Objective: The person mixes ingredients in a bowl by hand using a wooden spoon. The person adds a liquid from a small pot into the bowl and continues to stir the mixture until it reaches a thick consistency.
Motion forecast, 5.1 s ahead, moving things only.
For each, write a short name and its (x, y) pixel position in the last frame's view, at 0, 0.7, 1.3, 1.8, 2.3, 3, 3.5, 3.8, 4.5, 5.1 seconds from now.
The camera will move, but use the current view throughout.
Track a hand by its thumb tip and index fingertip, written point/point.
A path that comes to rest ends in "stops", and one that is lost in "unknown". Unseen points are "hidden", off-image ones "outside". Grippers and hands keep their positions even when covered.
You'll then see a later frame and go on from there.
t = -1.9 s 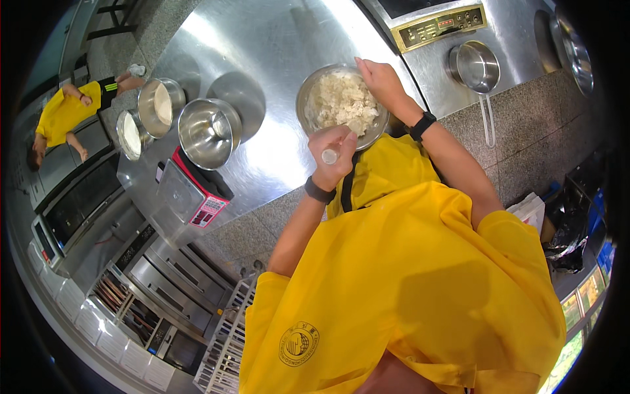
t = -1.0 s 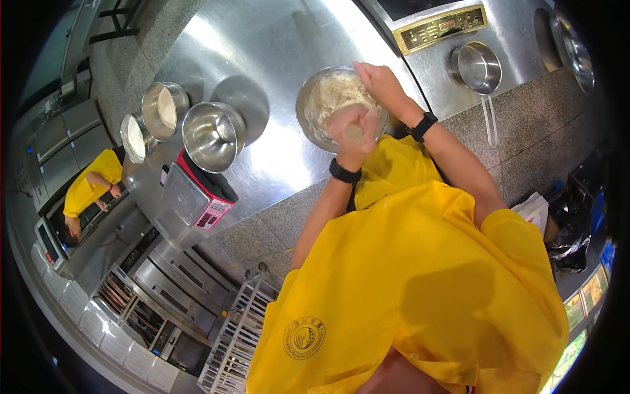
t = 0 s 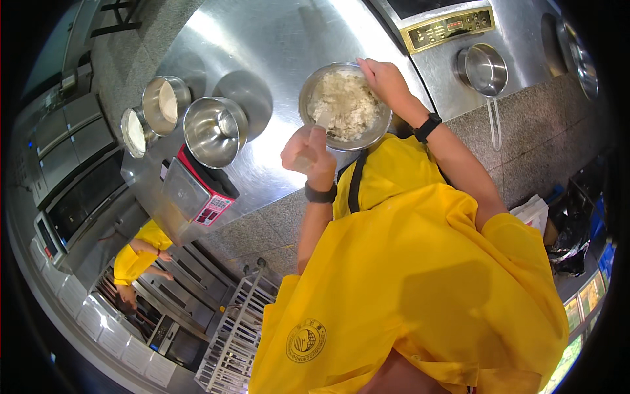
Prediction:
wooden stirring stick: (314, 141) (318, 137) (325, 101) (334, 151) (314, 106) (330, 139) (308, 103) (329, 98) (319, 135) (335, 87)
left hand: (312, 127)/(318, 133) (308, 128)/(320, 137) (328, 84)/(334, 93) (346, 135)/(345, 144) (315, 84)/(321, 95) (335, 136)/(334, 144) (303, 82)/(313, 97) (338, 83)/(345, 92) (322, 119)/(325, 127) (338, 73)/(344, 83)
right hand: (359, 62)/(366, 72) (366, 62)/(374, 73) (366, 63)/(371, 73) (368, 60)/(375, 72) (364, 65)/(368, 74) (370, 61)/(377, 74) (372, 66)/(378, 77) (373, 63)/(380, 77) (369, 66)/(380, 78) (372, 62)/(381, 76)

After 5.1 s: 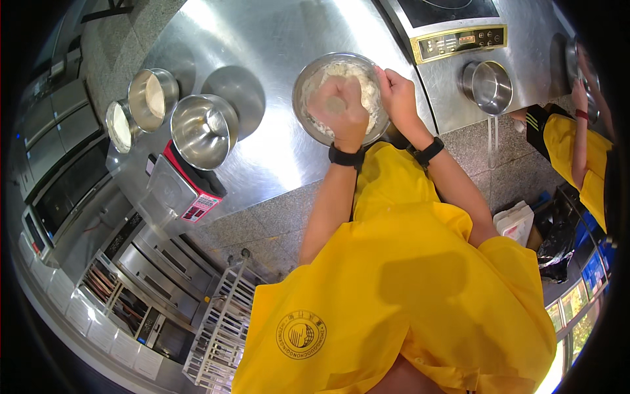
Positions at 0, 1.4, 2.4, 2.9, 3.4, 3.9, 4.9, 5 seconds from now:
wooden stirring stick: (337, 98) (339, 115) (299, 100) (334, 136) (322, 121) (346, 124) (324, 123) (327, 126)
left hand: (342, 82)/(347, 94) (340, 105)/(347, 114) (291, 80)/(301, 99) (340, 125)/(341, 130) (329, 103)/(330, 112) (359, 113)/(357, 124) (320, 111)/(324, 114) (326, 115)/(328, 122)
right hand: (376, 68)/(383, 83) (386, 66)/(397, 83) (378, 73)/(388, 88) (387, 69)/(397, 85) (368, 78)/(379, 90) (382, 69)/(391, 85) (378, 64)/(389, 80) (379, 64)/(389, 81)

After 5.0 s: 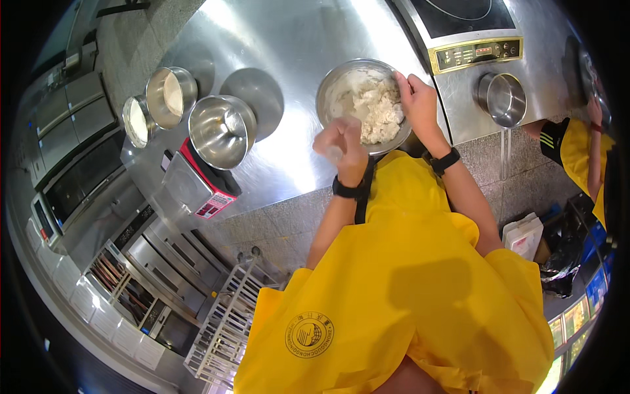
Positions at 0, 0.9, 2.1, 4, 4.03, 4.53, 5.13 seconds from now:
steel mixing bowl with dough: (364, 107) (363, 115) (355, 96) (357, 101) (355, 100) (359, 110) (359, 113)
wooden stirring stick: (345, 135) (364, 137) (339, 148) (354, 113) (354, 112) (320, 131) (369, 151)
left hand: (345, 124)/(347, 131) (379, 128)/(374, 140) (349, 141)/(348, 146) (367, 96)/(369, 100) (365, 95)/(366, 98) (316, 123)/(321, 136) (383, 140)/(380, 145)
right hand: (398, 75)/(407, 92) (393, 81)/(403, 94) (389, 78)/(385, 83) (395, 77)/(400, 91) stops

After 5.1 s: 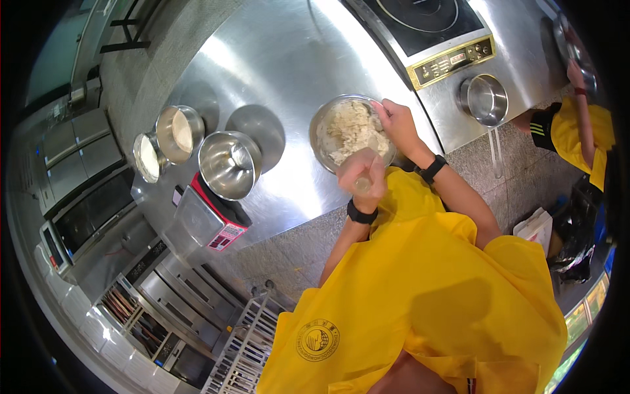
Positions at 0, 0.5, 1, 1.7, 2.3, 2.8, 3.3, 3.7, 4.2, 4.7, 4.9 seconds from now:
steel mixing bowl with dough: (352, 136) (352, 129) (351, 130) (355, 150) (350, 136) (353, 140) (356, 147) (355, 133) (356, 121) (344, 142) (344, 142)
wooden stirring stick: (362, 167) (336, 122) (321, 150) (353, 180) (319, 129) (313, 161) (348, 170) (331, 138) (331, 154) (363, 141) (365, 130)
left hand: (373, 156)/(372, 160) (348, 110)/(348, 117) (326, 142)/(329, 145) (369, 168)/(367, 177) (313, 114)/(318, 122) (313, 149)/(319, 158) (357, 162)/(360, 170) (330, 116)/(333, 131) (321, 132)/(326, 146) (381, 134)/(339, 119) (377, 154)/(320, 137)
right hand: (375, 103)/(385, 114) (377, 100)/(385, 111) (375, 97)/(387, 109) (367, 116)/(381, 122) (372, 107)/(380, 116) (371, 103)/(380, 113) (370, 110)/(382, 118) (378, 103)/(389, 114) (382, 94)/(391, 101) (361, 137)/(345, 127) (350, 132)/(348, 130)

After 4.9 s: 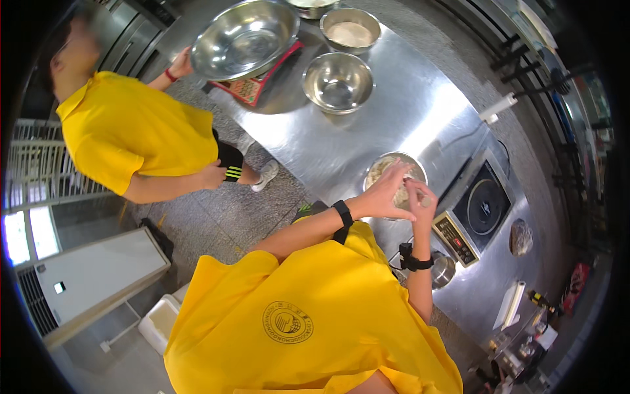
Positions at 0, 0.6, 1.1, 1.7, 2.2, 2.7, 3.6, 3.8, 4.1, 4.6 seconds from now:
wooden stirring stick: (412, 196) (415, 173) (419, 198) (414, 206) (407, 214) (379, 203) (410, 178) (409, 172) (418, 185) (424, 219)
left hand: (411, 210)/(408, 166) (369, 187)/(365, 182) (370, 186)/(367, 184) (362, 185)/(362, 189) (361, 191)/(363, 195) (362, 192)/(358, 192) (367, 188)/(365, 188) stops
right hand: (407, 186)/(407, 184) (416, 157)/(412, 171) (420, 186)/(417, 195) (409, 195)/(406, 205) (410, 204)/(406, 218) (371, 190)/(375, 203) (410, 165)/(408, 177) (400, 162)/(403, 174) (419, 174)/(418, 187) (429, 209)/(427, 224)

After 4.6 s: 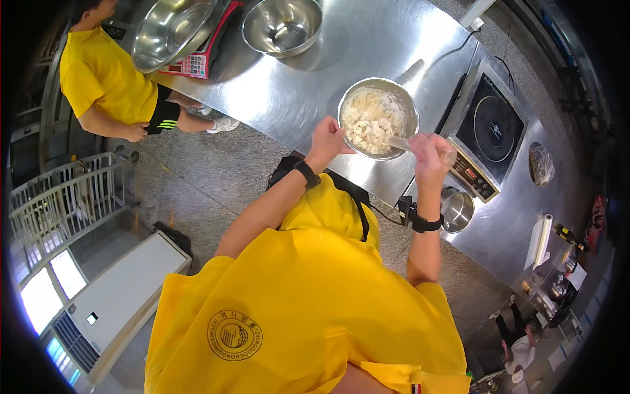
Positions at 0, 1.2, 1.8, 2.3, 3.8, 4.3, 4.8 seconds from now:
steel mixing bowl with dough: (378, 119) (376, 116) (378, 117) (381, 121) (390, 122) stops
wooden stirring stick: (419, 150) (392, 117) (379, 94) (429, 115) (431, 135) (407, 145) (416, 158)
left hand: (346, 127)/(340, 129) (346, 129)/(345, 131) (350, 130)/(347, 131) (347, 128)/(341, 129) (361, 132)/(356, 134) stops
right hand: (422, 137)/(424, 156) (382, 104)/(383, 118) (372, 79)/(376, 92) (435, 98)/(435, 115) (446, 124)/(443, 134) (408, 141)/(403, 149) (423, 145)/(418, 156)

